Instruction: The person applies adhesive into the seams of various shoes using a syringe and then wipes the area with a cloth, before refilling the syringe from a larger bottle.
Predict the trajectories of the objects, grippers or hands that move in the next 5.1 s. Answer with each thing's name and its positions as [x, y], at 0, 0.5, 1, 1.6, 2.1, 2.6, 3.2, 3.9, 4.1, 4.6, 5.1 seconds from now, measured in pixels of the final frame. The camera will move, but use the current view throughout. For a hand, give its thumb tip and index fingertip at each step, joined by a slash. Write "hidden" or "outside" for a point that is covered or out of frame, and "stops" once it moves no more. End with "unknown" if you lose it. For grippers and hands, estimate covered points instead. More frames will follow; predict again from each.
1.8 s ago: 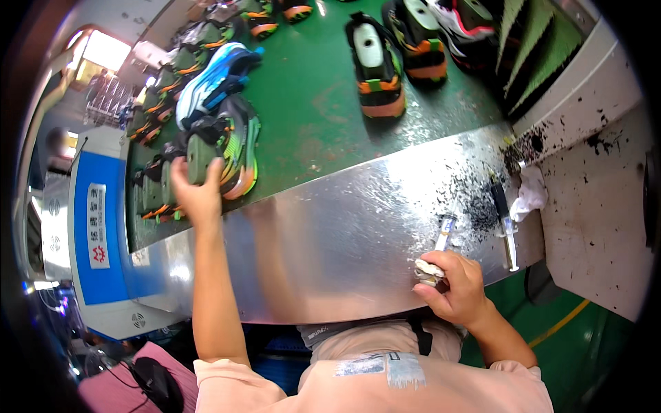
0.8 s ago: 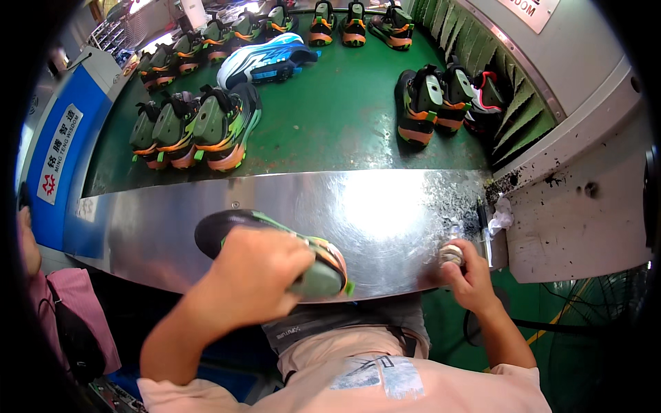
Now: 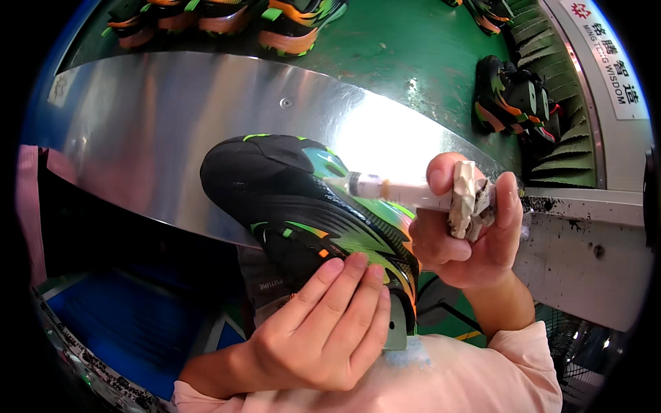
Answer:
black, green and orange sneaker: [315, 217] [309, 214] [302, 240] [311, 248] [309, 242] [312, 239] [305, 233] [314, 246] [321, 247] [402, 207] [395, 207]
clear syringe with taped grip: [413, 193] [402, 193] [438, 270] [456, 275] [439, 270] [434, 272] [424, 271] [457, 294] [455, 281] [477, 243] [480, 244]
left hand: [363, 313]/[372, 296] [363, 316]/[365, 295] [334, 331]/[348, 320] [346, 340]/[356, 325] [341, 338]/[353, 330] [357, 353]/[368, 338] [359, 353]/[370, 335] [360, 337]/[367, 320] [387, 327]/[386, 297] [428, 219]/[462, 139] [443, 171]/[423, 104]
right hand: [519, 157]/[428, 178] [497, 203]/[423, 190] [502, 284]/[468, 267] [535, 256]/[464, 269] [512, 238]/[441, 259] [508, 246]/[448, 233] [467, 274]/[450, 229] [538, 316]/[469, 295] [530, 300]/[460, 291] [523, 279]/[478, 251] [509, 309]/[476, 269]

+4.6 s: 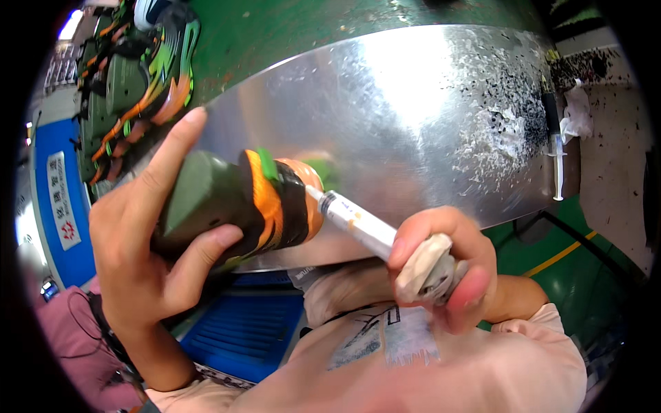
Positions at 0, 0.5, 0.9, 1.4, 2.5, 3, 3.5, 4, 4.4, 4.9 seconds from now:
black, green and orange sneaker: [253, 206] [241, 213] [223, 216] [220, 230] [234, 259] [233, 263] [241, 265] [244, 269] [238, 250] [259, 226]
clear syringe with taped grip: [367, 229] [353, 237] [444, 157] [437, 172] stops
syringe of black adhesive: [556, 142] [556, 142] [556, 142] [571, 147] [144, 248] [146, 268] [201, 282] [285, 379] [406, 314] [440, 245]
left hand: [214, 240]/[195, 126] [200, 181]/[180, 113] [124, 242]/[121, 194] [207, 276]/[165, 243] [198, 342]/[198, 337] [197, 347]/[197, 339] [208, 342]/[206, 336] [216, 339]/[197, 323] [219, 298]/[164, 276] [221, 271]/[163, 242]
right hand: [486, 311]/[382, 240] [427, 369]/[360, 282] [445, 241]/[441, 196] [558, 180]/[562, 168] [38, 242]/[124, 252] [71, 307]/[148, 273] [110, 378]/[194, 288] unknown

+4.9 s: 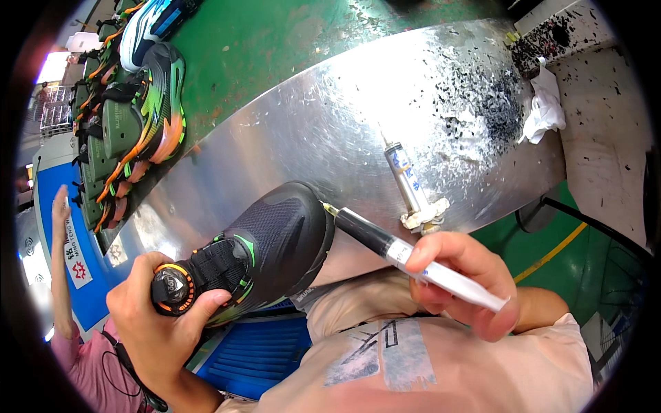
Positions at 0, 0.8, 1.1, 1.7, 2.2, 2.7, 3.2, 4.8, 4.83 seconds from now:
black, green and orange sneaker: [253, 253] [278, 262] [282, 259] [276, 267] outside outside stops
black, green and orange sneaker: [147, 108] [147, 108] [147, 108] [147, 108] [147, 108] [159, 104] [223, 230] [258, 305] [259, 305]
syringe of black adhesive: [405, 255] [381, 303] [364, 327] [363, 355] [528, 153] [538, 143] [517, 177] [205, 350] [209, 354]
left hand: [221, 295]/[168, 274] [255, 315]/[213, 318] [252, 309]/[218, 322] [216, 294]/[198, 312] outside [129, 91]/[110, 94] [181, 298]/[143, 267] [229, 355]/[227, 352] [229, 355]/[227, 352]
right hand: [524, 325]/[392, 247] [438, 406]/[382, 305] outside/[359, 330] outside/[364, 368] [516, 224]/[515, 162] [527, 243]/[523, 140] [512, 231]/[501, 143] outside/[208, 358] outside/[212, 362]

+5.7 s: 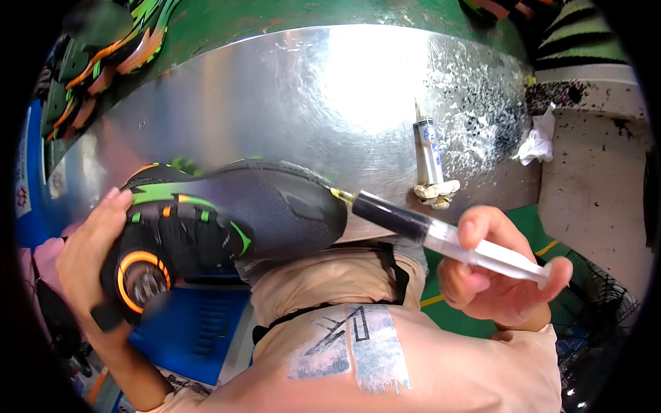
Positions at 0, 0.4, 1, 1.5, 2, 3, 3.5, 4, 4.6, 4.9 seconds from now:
black, green and orange sneaker: [222, 227] [231, 207] [265, 204] [270, 213] [267, 239] [223, 220] [211, 248] [109, 196] [92, 191] [92, 191]
clear syringe with taped grip: [430, 155] [430, 155] [430, 155] [430, 155] [430, 155] [430, 155] [430, 155] [430, 155] [534, 242] [516, 208]
syringe of black adhesive: [439, 236] [426, 218] [418, 226] [363, 295] [445, 214] [339, 212] [535, 75] [518, 141] [521, 184] [521, 184]
white cloth: [537, 138] [537, 138] [537, 138] [537, 138] [537, 138] [537, 138] [537, 138] [537, 138] [541, 143] [558, 178]
left hand: [162, 276]/[123, 214] [197, 297]/[122, 202] [245, 320]/[165, 256] [226, 304]/[160, 248] [276, 330]/[208, 261] [231, 335]/[235, 346] [177, 346]/[165, 351] [67, 228]/[52, 184] [554, 157]/[557, 141] [570, 182]/[565, 187]
right hand: [594, 262]/[446, 234] [565, 237]/[422, 205] [528, 327]/[420, 212] outside/[372, 303] [561, 248]/[461, 213] outside/[287, 218] unknown

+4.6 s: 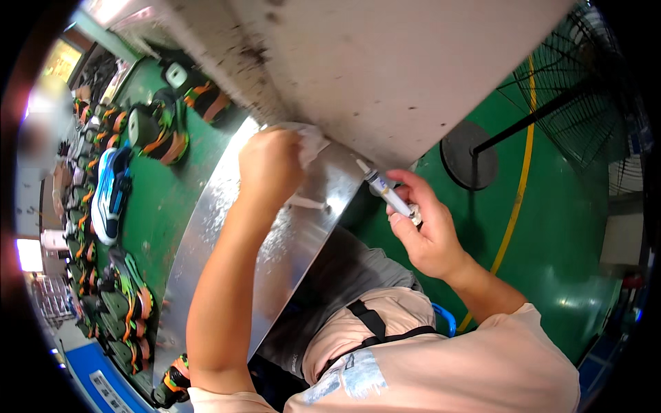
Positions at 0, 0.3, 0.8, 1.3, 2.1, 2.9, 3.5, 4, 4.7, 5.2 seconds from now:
clear syringe with taped grip: [390, 195] [339, 204] [401, 219] [401, 206] [401, 189] [174, 321] [184, 322] [268, 293] [261, 330] [254, 337]
white cloth: [308, 141] [309, 164] [289, 156] stops
white plastic bottle: hidden [384, 183] [384, 183] [382, 180] [400, 188] [140, 325] [167, 317] [185, 295] [185, 309] [185, 309]
left hand: [305, 148]/[299, 133] [290, 173]/[305, 172] [274, 154]/[268, 159] [432, 130]/[386, 87] [374, 129]/[333, 60] [171, 357]/[95, 320] [186, 330]/[139, 316] [227, 316]/[219, 292] [245, 333]/[251, 321] [239, 337]/[246, 325]
right hand: [397, 211]/[390, 181] [336, 199]/[323, 184] [401, 227]/[405, 215] [382, 186]/[381, 176] [406, 198]/[404, 179] [179, 362]/[128, 340] [190, 325]/[174, 324] [269, 308]/[269, 295] [285, 347]/[302, 333] [290, 358]/[309, 351]

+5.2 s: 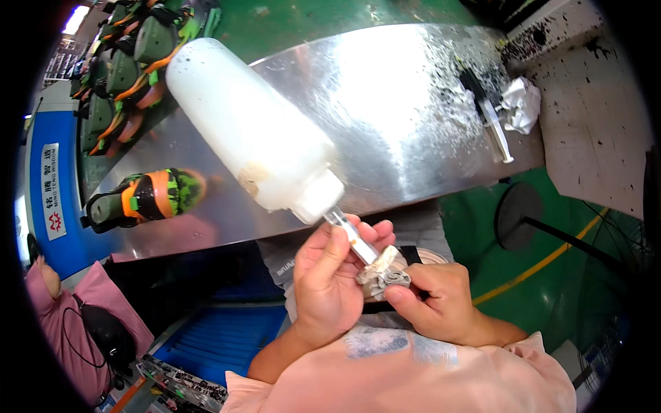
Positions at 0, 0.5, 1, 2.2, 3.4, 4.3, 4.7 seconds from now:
clear syringe with taped grip: [356, 242] [351, 239] [351, 240] [418, 255] [484, 205] [526, 250] [512, 134]
white cloth: [521, 104] [521, 104] [521, 104] [521, 104] hidden [536, 118] [473, 84]
white plastic bottle: [253, 129] [253, 129] [253, 129] [256, 103] [467, 187] [501, 188] [501, 188]
left hand: [338, 228]/[359, 219] [330, 227]/[354, 218] [326, 230]/[351, 215] [263, 152]/[313, 101] unknown
right hand: [385, 295]/[411, 298] [396, 311]/[415, 309] [406, 322]/[424, 319] [405, 261]/[395, 257] [468, 197]/[471, 188] [516, 247]/[526, 234] [482, 129]/[494, 100]

